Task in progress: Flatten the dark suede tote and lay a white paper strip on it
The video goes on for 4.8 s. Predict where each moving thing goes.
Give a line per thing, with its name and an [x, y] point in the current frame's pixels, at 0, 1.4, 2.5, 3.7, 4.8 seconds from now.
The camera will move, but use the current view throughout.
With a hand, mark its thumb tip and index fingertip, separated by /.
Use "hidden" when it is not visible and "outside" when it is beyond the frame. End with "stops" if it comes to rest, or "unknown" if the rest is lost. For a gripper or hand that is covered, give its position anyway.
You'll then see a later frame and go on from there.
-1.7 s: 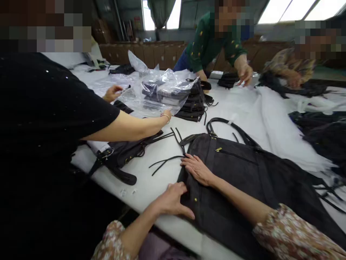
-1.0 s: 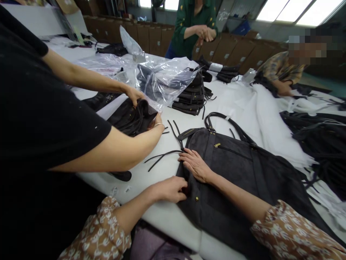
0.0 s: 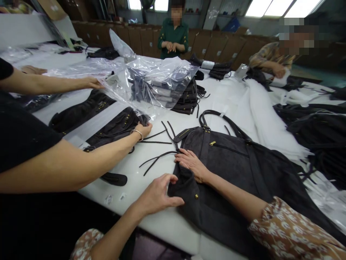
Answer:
dark suede tote bag: [235, 181] [245, 194] [244, 198] [257, 198] [248, 191]
left hand: [181, 201]/[179, 183] [192, 219]/[206, 184] [189, 201]/[194, 199] [202, 196]/[199, 191] [224, 207]/[223, 197]
right hand: [181, 163]/[174, 162] [186, 164]/[179, 157] outside/[249, 232] [331, 258]/[341, 250] [277, 231]/[280, 216]

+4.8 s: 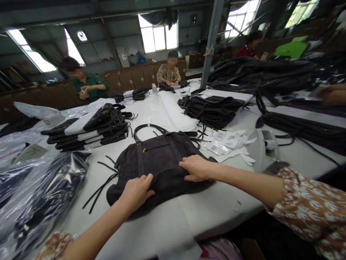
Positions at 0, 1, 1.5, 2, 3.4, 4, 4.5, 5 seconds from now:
left hand: [151, 191]/[149, 183] [166, 181]/[184, 171] [170, 180]/[182, 170] [172, 183]/[181, 173] [174, 181]/[175, 171] [141, 212]/[132, 191] [128, 194]/[131, 194] [138, 198]/[144, 181]
right hand: [185, 179]/[183, 168] [218, 176]/[215, 157] [209, 179]/[204, 172] [205, 168]/[207, 172] [175, 168]/[167, 163] [170, 185]/[160, 179] [177, 181]/[161, 179] [176, 185]/[161, 188]

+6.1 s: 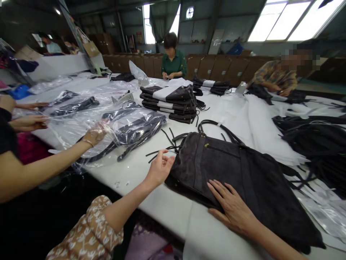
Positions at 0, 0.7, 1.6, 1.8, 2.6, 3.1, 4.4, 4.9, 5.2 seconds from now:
dark suede tote bag: [227, 177] [230, 179] [225, 174] [224, 172] [223, 168] [226, 171] [229, 178] [232, 177] [233, 176]
left hand: [173, 157]/[170, 152] [175, 181]/[187, 156] [192, 198]/[186, 183] [199, 188]/[192, 184] [186, 169]/[178, 156] [176, 162]/[175, 166] [178, 177]/[176, 164] [186, 177]/[188, 165] [196, 173]/[191, 158]
right hand: [211, 207]/[207, 184] [211, 208]/[207, 184] [211, 207]/[207, 185] [211, 207]/[206, 185] [208, 199]/[202, 183] [208, 198]/[202, 182] [210, 199]/[202, 184] stops

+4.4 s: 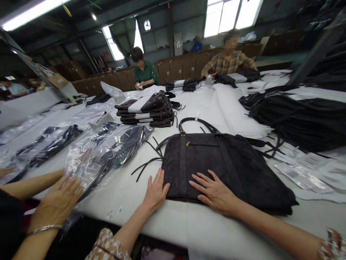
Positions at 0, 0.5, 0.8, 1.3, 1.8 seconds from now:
left hand: [167, 183]/[164, 171] [173, 182]/[172, 168] [181, 174]/[174, 161] [183, 192]/[176, 168] [183, 193]/[177, 169]
right hand: [200, 195]/[190, 183] [201, 195]/[190, 183] [201, 195]/[190, 182] [201, 198]/[191, 183] [186, 188]/[188, 169]

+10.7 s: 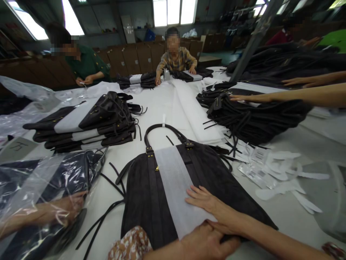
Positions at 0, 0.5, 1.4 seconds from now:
right hand: [204, 220]/[186, 199] [212, 224]/[186, 201] [201, 250]/[193, 226]

